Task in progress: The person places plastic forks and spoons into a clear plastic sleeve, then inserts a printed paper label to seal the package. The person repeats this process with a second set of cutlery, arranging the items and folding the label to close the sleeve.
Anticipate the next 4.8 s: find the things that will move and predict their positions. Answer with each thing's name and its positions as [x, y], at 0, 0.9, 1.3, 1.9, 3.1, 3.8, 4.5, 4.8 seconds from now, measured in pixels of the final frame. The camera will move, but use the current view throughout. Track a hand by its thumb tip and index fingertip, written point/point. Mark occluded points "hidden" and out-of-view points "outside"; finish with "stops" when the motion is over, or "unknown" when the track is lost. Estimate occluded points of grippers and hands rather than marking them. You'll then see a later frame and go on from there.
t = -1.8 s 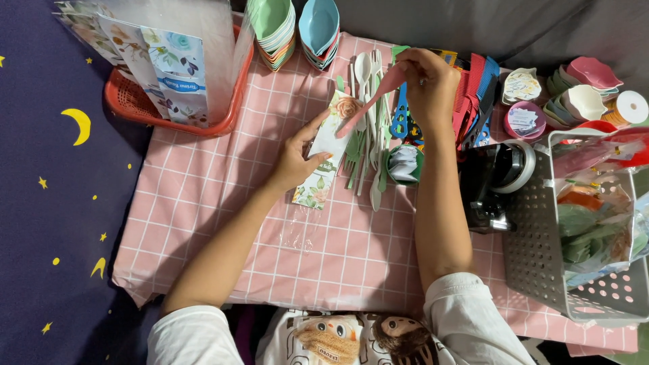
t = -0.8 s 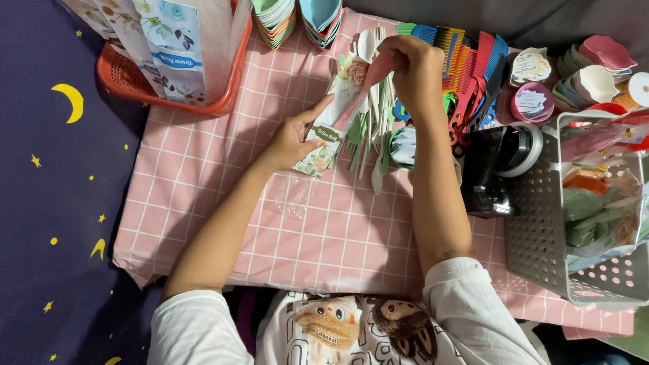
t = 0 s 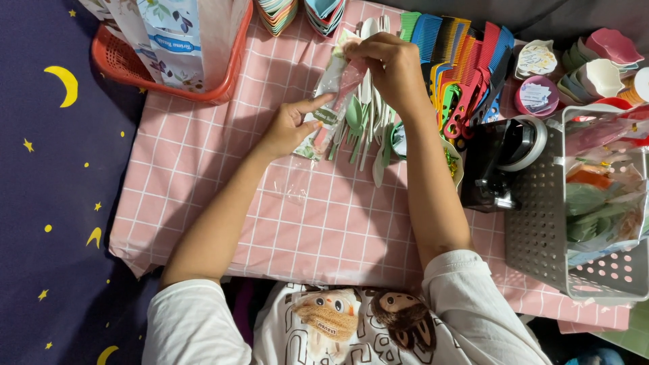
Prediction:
clear sleeve with floral label: [330, 101] [309, 83] [318, 89] [335, 102] [336, 93] [333, 95] [321, 86] [315, 83]
pink plastic spoon: [342, 98] [316, 72] [328, 76] [349, 95] [347, 85] [342, 88] [327, 74] [320, 74]
pink plastic fork: hidden hidden [415, 34] [383, 51] [364, 69] [346, 84] [327, 78] [319, 78]
left hand: [319, 124]/[331, 96] [297, 109]/[305, 70] [308, 113]/[315, 69] [321, 126]/[316, 68] [317, 122]/[318, 69] [321, 118]/[320, 82] [309, 107]/[301, 68] [303, 103]/[296, 67]
right hand: [361, 53]/[347, 50] [356, 106]/[343, 113] [430, 18]/outside [408, 13]/[405, 17] [395, 21]/[393, 26] [384, 37]/[376, 34] [371, 52]/[354, 43] [361, 101]/[352, 102]

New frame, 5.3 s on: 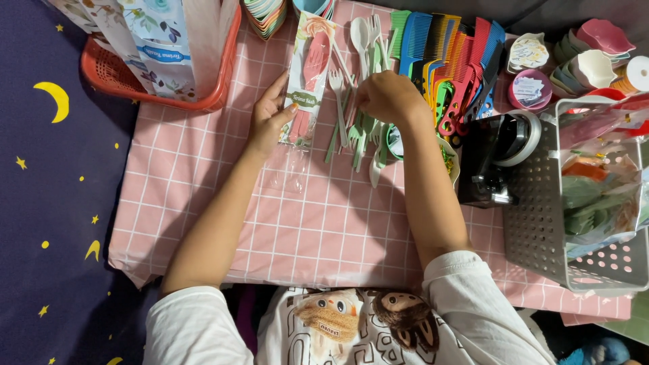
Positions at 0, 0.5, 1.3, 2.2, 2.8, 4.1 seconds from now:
clear sleeve with floral label: [307, 83] [311, 84] [309, 85] [312, 85] [332, 98] [334, 99]
pink plastic spoon: [311, 75] [315, 76] [314, 77] [316, 77] [340, 92] [342, 92]
pink plastic fork: [310, 79] [314, 80] [313, 81] [315, 81] [338, 95] [340, 95]
pink chopstick: hidden hidden hidden [338, 121] [445, 31] [356, 65]
left hand: [299, 102]/[290, 64] [300, 107]/[293, 71] [300, 107]/[292, 71] [301, 110]/[293, 71] [317, 122]/[317, 85] [317, 126]/[319, 88]
right hand: [361, 106]/[358, 108] [365, 96]/[343, 99] [354, 93]/[342, 99] [351, 103]/[340, 108] [525, 3]/outside [370, 29]/[377, 20]

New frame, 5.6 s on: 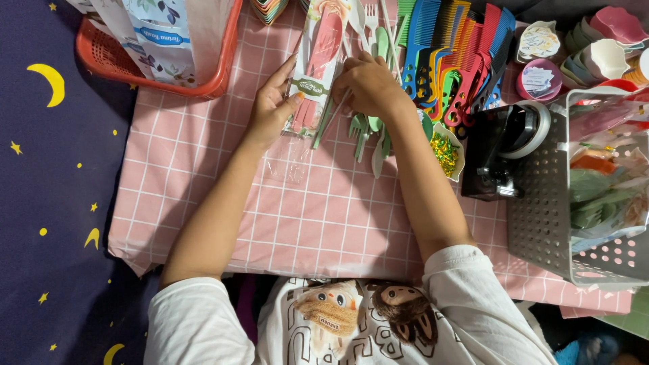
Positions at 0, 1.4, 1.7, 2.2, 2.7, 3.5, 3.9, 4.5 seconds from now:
clear sleeve with floral label: [316, 73] [333, 94] [338, 98] [338, 94] [337, 94] [332, 92] [330, 93] [330, 86]
pink plastic spoon: [320, 61] [344, 84] [349, 89] [346, 86] [345, 86] [339, 81] [337, 82] [338, 76]
pink plastic fork: [319, 66] [341, 88] [345, 93] [343, 90] [342, 90] [337, 85] stops
pink chopstick: [315, 63] [335, 85] [341, 90] [338, 87] [337, 87] [332, 83] [330, 84] [329, 79]
pink chopstick: [340, 101] [415, 16] [386, 34] [360, 47] [357, 49] [341, 59] [334, 75] [332, 74]
left hand: [305, 96]/[295, 55] [316, 120]/[322, 81] [319, 123]/[328, 86] [320, 120]/[325, 83] [319, 120]/[324, 83] [317, 113]/[320, 74] stops
right hand: [344, 110]/[336, 102] outside outside [366, 27]/outside [357, 31]/outside [344, 39]/[357, 9] [343, 38]/[349, 24] [377, 19]/outside

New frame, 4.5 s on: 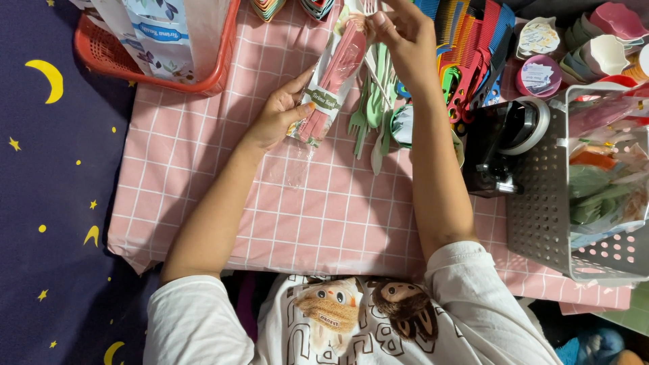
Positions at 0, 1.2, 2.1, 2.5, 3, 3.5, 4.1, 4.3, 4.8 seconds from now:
clear sleeve with floral label: [330, 83] [390, 37] [389, 47] [384, 49] [381, 57] [384, 60] [385, 65] stops
pink plastic spoon: [338, 73] [399, 26] [398, 36] [394, 37] [391, 45] [393, 52] [394, 55] stops
pink plastic fork: [335, 78] [395, 31] [394, 42] [391, 43] [386, 51] [389, 59] [390, 63] stops
pink chopstick: [332, 71] [389, 25] [389, 23] [387, 22] [383, 32] [384, 34] [380, 49] stops
left hand: [316, 108]/[316, 68] [328, 118]/[320, 74] [398, 30]/[389, 16] [394, 40]/[382, 20] [391, 45]/[375, 42] [394, 44]/[388, 28] [367, 13]/outside [353, 9]/[351, 1] [350, 5]/[353, 6]
right hand: [377, 16]/outside [426, 1]/outside [410, 12]/outside [409, 18]/outside [405, 18]/outside [407, 18]/[405, 28] [405, 19]/[407, 34] [406, 20]/[426, 41] [402, 26]/[402, 8]

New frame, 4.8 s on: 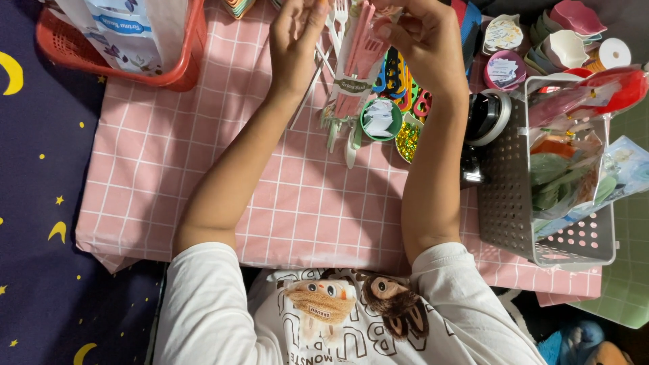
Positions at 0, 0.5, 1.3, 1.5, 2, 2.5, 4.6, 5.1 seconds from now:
clear sleeve with floral label: [358, 66] [355, 71] [358, 73] [356, 76] [353, 72] [344, 73] [359, 52] [358, 53]
pink plastic spoon: [366, 56] [367, 57] [367, 58] [366, 60] [362, 64] hidden [366, 42] [366, 43]
pink plastic fork: [363, 64] [359, 72] [363, 69] [361, 73] [358, 70] [349, 72] [363, 48] [363, 48]
left hand: [323, 5]/[328, 6] [355, 37]/outside [381, 60]/[374, 30] [378, 59]/[371, 32] [372, 51]/[368, 16] [371, 46]/[364, 2] [351, 64]/[358, 38] [356, 50]/[364, 30]
right hand: [375, 25]/[374, 8] [375, 26]/[373, 9] [384, 17]/[382, 7] [380, 30]/[384, 27] [384, 24]/[399, 23] unknown

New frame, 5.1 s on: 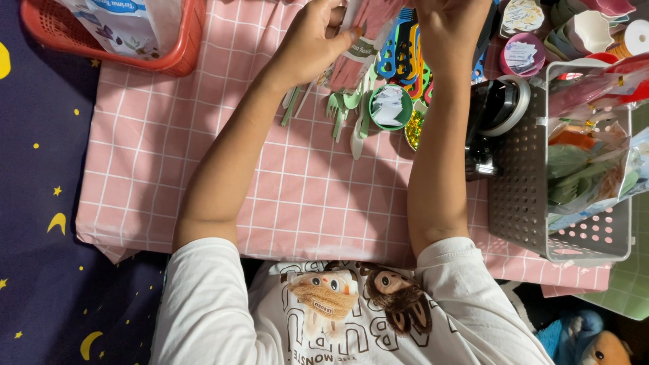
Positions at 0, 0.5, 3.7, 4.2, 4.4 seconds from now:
pink plastic spoon: [373, 22] hidden [379, 29] [379, 33] [375, 35]
pink plastic fork: [370, 27] [369, 20] [375, 35] [373, 39] [368, 43]
left hand: [363, 30]/[371, 7] [356, 25]/[334, 34] [367, 33]/[344, 36] [361, 39]/[356, 40] [357, 41]/[339, 40]

